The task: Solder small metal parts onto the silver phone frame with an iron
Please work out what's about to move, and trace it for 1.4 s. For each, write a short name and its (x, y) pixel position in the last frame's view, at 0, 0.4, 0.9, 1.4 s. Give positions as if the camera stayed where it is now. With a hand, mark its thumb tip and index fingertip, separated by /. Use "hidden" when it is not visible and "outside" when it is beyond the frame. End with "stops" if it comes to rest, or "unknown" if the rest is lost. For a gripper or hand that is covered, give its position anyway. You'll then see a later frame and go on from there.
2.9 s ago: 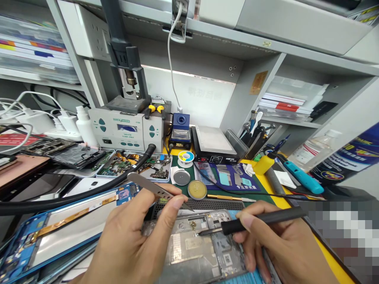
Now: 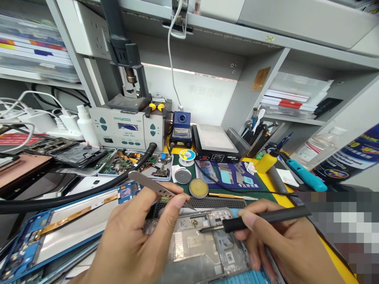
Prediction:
right hand: (228, 211)/(238, 225) (233, 206)/(239, 224) (229, 204)/(234, 221) (230, 201)/(234, 223)

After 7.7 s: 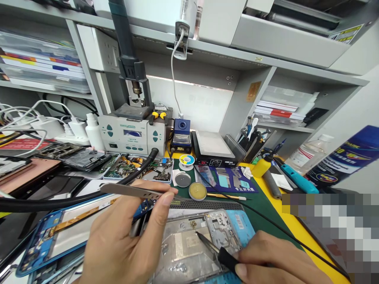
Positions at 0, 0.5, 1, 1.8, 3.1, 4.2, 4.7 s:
metal tweezers: (144, 193) (144, 194) (145, 194) (157, 194) stops
black soldering iron: hidden hidden (261, 240) (255, 209) (255, 210) (253, 208) (251, 208)
left hand: (164, 193)/(171, 192) (161, 193)/(169, 192) (164, 193)/(170, 192) (181, 199)/(175, 191) (171, 199)/(175, 195) stops

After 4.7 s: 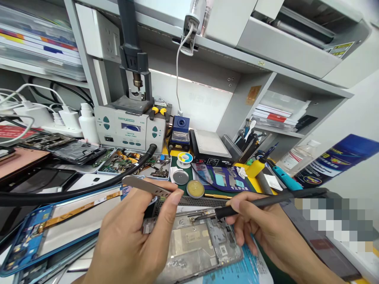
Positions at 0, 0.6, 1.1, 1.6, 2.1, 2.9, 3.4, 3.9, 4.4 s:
metal tweezers: (156, 189) (157, 190) (157, 191) (158, 191) (158, 192) (159, 193) (162, 195) (163, 200) (162, 200)
black soldering iron: (250, 206) (248, 207) (249, 207) (251, 212) (250, 218) (252, 220) (251, 217) (251, 220) (248, 221)
left hand: (172, 195)/(176, 192) (173, 197)/(175, 194) (172, 196)/(174, 194) (170, 196)/(175, 194) (170, 197)/(175, 194) (173, 197)/(177, 193) (173, 201)/(175, 200) (174, 203)/(177, 203) (174, 203)/(177, 202)
right hand: (223, 197)/(232, 213) (222, 197)/(230, 215) (223, 195)/(230, 214) (226, 204)/(229, 213) (225, 212)/(225, 218) (230, 215)/(230, 217) (227, 212)/(227, 215) (227, 219)/(226, 219) (226, 218)/(223, 220)

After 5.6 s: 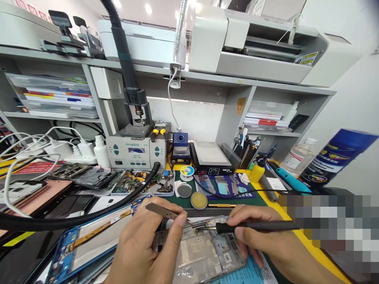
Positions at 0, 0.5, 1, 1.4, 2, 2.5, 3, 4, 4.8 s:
metal tweezers: (170, 215) (170, 213) (169, 214) (169, 214) (170, 213) (170, 214) (170, 213) (175, 217) (178, 220)
left hand: (176, 216)/(182, 214) (176, 214)/(182, 213) (176, 214)/(182, 215) (176, 214)/(182, 215) (175, 215)/(181, 217) (176, 216)/(182, 216) (176, 216)/(183, 217) (181, 219)/(187, 219) (185, 221)/(191, 223)

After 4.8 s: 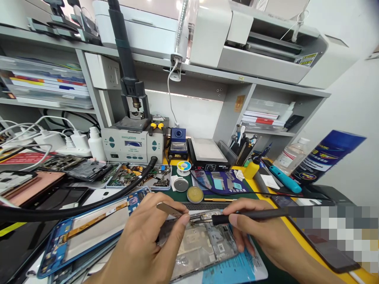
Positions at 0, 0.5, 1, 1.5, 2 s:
metal tweezers: (175, 212) (175, 212) (167, 206) (164, 208) (162, 209)
left hand: (182, 213)/(188, 215) (180, 214)/(187, 215) (173, 208)/(181, 207) (173, 211)/(178, 208) (171, 211)/(176, 210)
right hand: (222, 214)/(220, 217) (223, 212)/(221, 216) (224, 203)/(227, 218) (224, 207)/(227, 216) (222, 212)/(226, 216)

